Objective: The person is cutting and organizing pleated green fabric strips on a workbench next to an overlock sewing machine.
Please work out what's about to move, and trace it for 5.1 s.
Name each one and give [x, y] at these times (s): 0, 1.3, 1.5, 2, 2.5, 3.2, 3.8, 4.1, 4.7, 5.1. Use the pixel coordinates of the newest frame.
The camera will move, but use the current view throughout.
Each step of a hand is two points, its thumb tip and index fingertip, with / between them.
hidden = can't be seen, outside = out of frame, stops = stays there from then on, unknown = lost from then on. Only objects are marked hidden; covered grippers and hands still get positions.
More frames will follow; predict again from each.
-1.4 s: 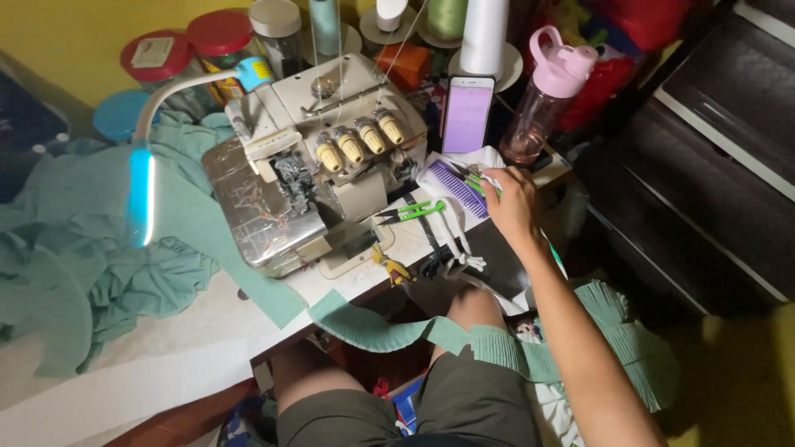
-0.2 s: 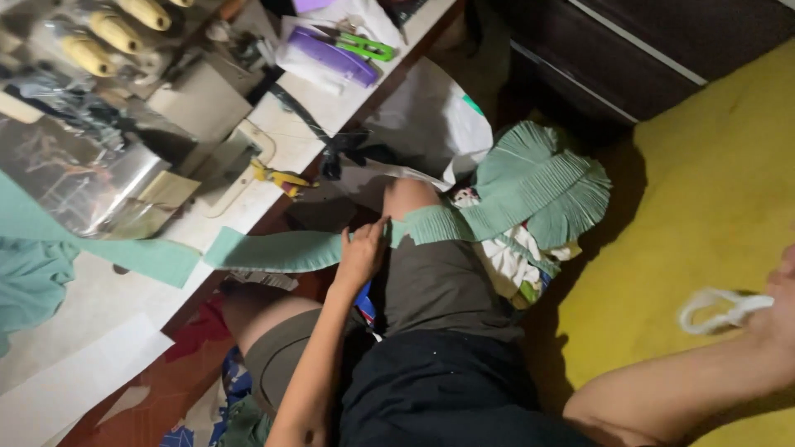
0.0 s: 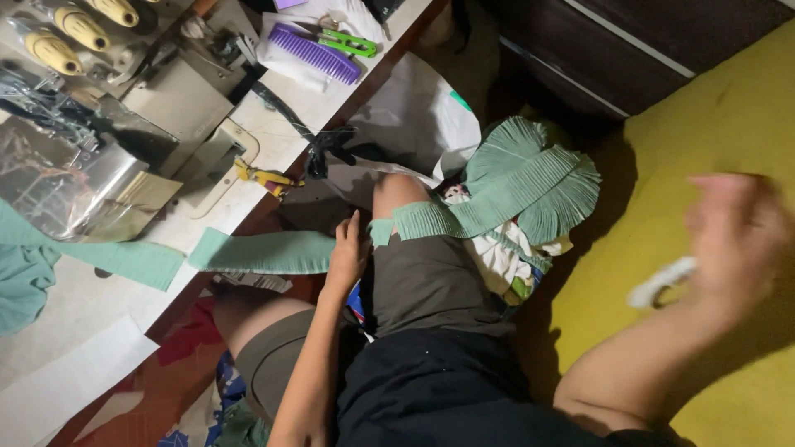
green thread snips with white cord: [702, 242] [417, 244] [481, 220] [689, 156] [604, 131] [415, 229] [479, 212] [659, 166] [559, 148] [410, 223]
chain of pleated green fabric strips: [280, 252] [297, 276] [326, 273] [410, 281] [372, 254] [289, 290] [315, 285] [371, 289] [314, 274] [302, 265]
left hand: [368, 242]/[360, 212] [397, 268]/[398, 267] [406, 279]/[395, 265] [355, 299]/[338, 317] [360, 246]/[358, 253] [364, 246]/[365, 251] [400, 267]/[397, 260] [342, 300]/[337, 310] [381, 236]/[372, 248] [382, 237]/[377, 241]
right hand: [701, 195]/[695, 181] [400, 260]/[388, 225] [456, 242]/[454, 228] [654, 168]/[675, 174] [577, 130]/[614, 114] [411, 234]/[423, 231] [460, 240]/[463, 232] [629, 166]/[640, 159] [534, 146]/[554, 136] [413, 233]/[418, 220]

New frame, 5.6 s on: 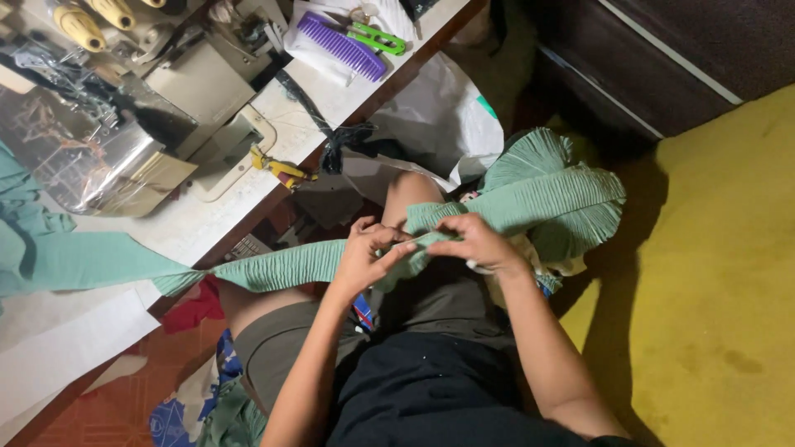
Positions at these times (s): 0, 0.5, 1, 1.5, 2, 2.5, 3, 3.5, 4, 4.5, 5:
green thread snips with white cord: [447, 231] [699, 164] [619, 170] [424, 223] [429, 241] [756, 155] [647, 179] [435, 214] [450, 207] [569, 181] [558, 195]
chain of pleated green fabric strips: [323, 262] [368, 269] [374, 246] [367, 257] [333, 256] [368, 278] [384, 229] [307, 258] [305, 257] [293, 265] [309, 259]
left hand: [413, 247]/[412, 244] [363, 264]/[360, 271] [380, 228]/[376, 236] [382, 231]/[378, 232] [405, 238]/[406, 243] [349, 295]/[341, 301] [370, 229]/[362, 246] [375, 233]/[375, 236] [373, 236]/[375, 238] [382, 251]/[382, 246] [402, 263]/[395, 247]
right hand: [424, 254]/[425, 242] [676, 158]/[679, 160] [594, 157]/[622, 158] [425, 231]/[427, 219] [409, 251]/[400, 235] [716, 160]/[729, 163] [634, 170]/[661, 174] [436, 227]/[440, 210] [445, 214]/[450, 200] [542, 179]/[548, 177] [535, 206]/[553, 202]

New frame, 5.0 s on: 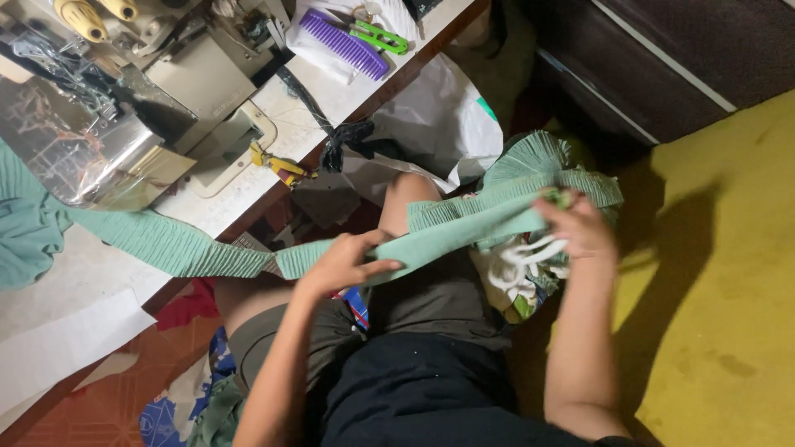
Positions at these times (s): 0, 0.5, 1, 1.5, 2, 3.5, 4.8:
green thread snips with white cord: [560, 199] [663, 177] [485, 205] [428, 221] [423, 225] [577, 175] [686, 159]
chain of pleated green fabric strips: [311, 258] [357, 250] [301, 270] [298, 266] [299, 262] [312, 266] [394, 260]
left hand: [404, 264]/[397, 248] [367, 229]/[364, 236] [380, 225]/[378, 228] [384, 227]/[382, 232] [387, 230]/[387, 235] [391, 219]/[388, 228] [365, 274]/[347, 279]
right hand: [538, 210]/[555, 206] [640, 176]/[652, 179] [471, 216]/[478, 198] [430, 232]/[434, 223] [423, 234]/[429, 224] [549, 173]/[580, 165] [656, 158]/[663, 169]

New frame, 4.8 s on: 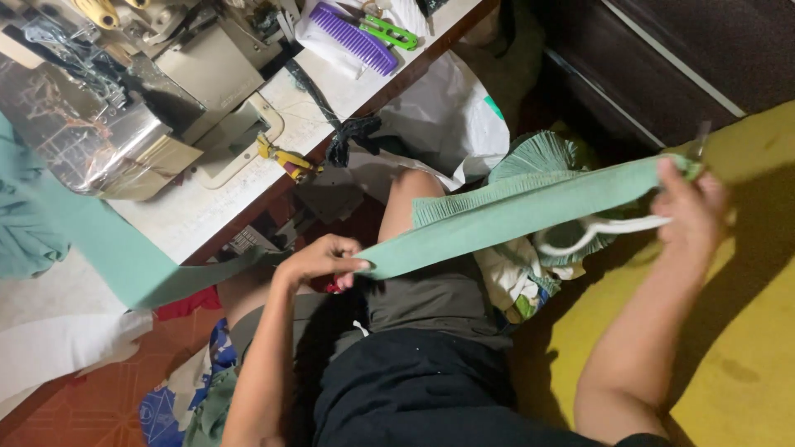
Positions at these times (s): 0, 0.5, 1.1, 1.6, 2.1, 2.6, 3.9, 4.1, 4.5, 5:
green thread snips with white cord: [696, 161] [668, 183] [653, 182] [424, 213] [447, 228] [711, 172] [449, 208] [456, 226] [786, 185] [657, 198]
chain of pleated green fabric strips: [397, 256] [380, 235] [386, 234] [387, 236] [402, 256] [364, 247] [391, 244] [413, 255] [362, 255] [385, 235]
left hand: [368, 268]/[350, 273] [382, 220]/[371, 235] [389, 217]/[377, 231] [393, 220]/[391, 223] [430, 225]/[429, 230] [367, 240]/[353, 249] [403, 222]/[402, 228] [430, 229]/[436, 228] [353, 249]/[342, 258] [383, 219]/[365, 234]
right hand: [665, 160]/[672, 171] [651, 182]/[656, 195] [628, 168]/[676, 174] [429, 226]/[429, 209] [421, 242]/[423, 219] [685, 169]/[688, 178] [433, 217]/[441, 200] [435, 237]/[444, 230] [770, 171]/[756, 201] [644, 187]/[667, 193]

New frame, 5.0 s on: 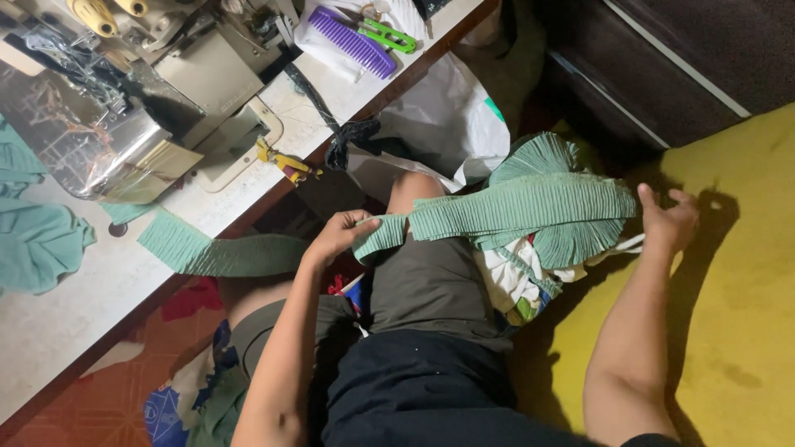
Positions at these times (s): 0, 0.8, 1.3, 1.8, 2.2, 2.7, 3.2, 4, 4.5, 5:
green thread snips with white cord: [658, 199] [427, 213] [514, 202] [692, 187] [645, 187] [422, 211] [477, 201] [677, 186] [449, 218] [439, 205]
chain of pleated green fabric strips: [383, 236] [381, 240] [399, 258] [374, 232] [386, 226] [386, 229] [408, 232] [380, 233] [380, 231] [374, 239]
left hand: [381, 220]/[363, 236] [389, 224]/[387, 231] [410, 246]/[405, 250] [368, 218]/[355, 237] [386, 214]/[382, 228] [394, 215]/[391, 226] [420, 229]/[417, 239] [378, 214]/[362, 230] [384, 211]/[382, 220] [387, 216]/[384, 226]
right hand: [645, 188]/[669, 194] [432, 222]/[432, 213] [473, 198]/[491, 201] [668, 181]/[674, 185] [628, 165]/[662, 168] [427, 219]/[432, 211] [442, 195]/[455, 201] [665, 181]/[677, 193] [446, 226]/[453, 211] [437, 216]/[446, 209]

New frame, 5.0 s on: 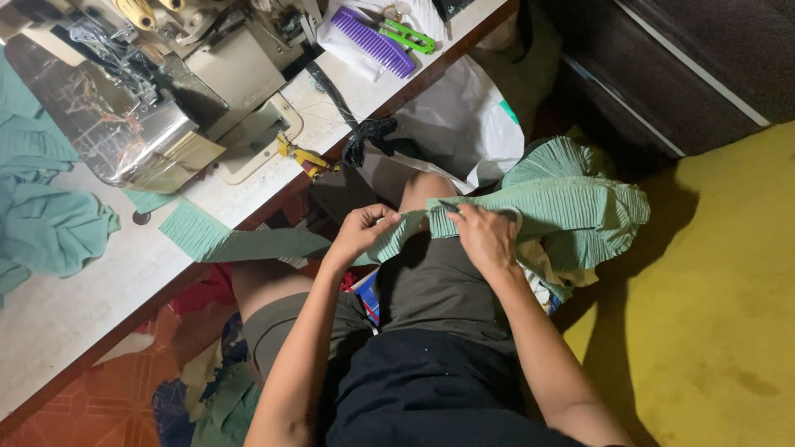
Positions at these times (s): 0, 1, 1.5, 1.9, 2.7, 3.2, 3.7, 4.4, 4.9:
green thread snips with white cord: [452, 209] [606, 203] [674, 211] [656, 228] [593, 199] [598, 205] [585, 209] [564, 225] [587, 221]
chain of pleated green fabric strips: [391, 238] [284, 247] [292, 248] [298, 250] [402, 161] stops
stack of pleated green fabric strips: [544, 204] [544, 204] [551, 206] [566, 200] [611, 136] [609, 143] [605, 151] [540, 195] [526, 207]
left hand: [400, 217]/[397, 227] [414, 229]/[412, 225] [446, 246]/[432, 243] [456, 217]/[435, 217] [523, 207]/[504, 182] [540, 217]/[507, 213] [498, 221]/[480, 221] [407, 253]/[420, 240] [417, 268]/[411, 252]
right hand: [450, 219]/[458, 213] [579, 202]/[601, 203] [654, 211]/[674, 209] [640, 239]/[667, 231] [585, 219]/[601, 166] [585, 217]/[594, 177] [593, 206]/[586, 183] [576, 225]/[574, 194] [587, 238]/[595, 196]

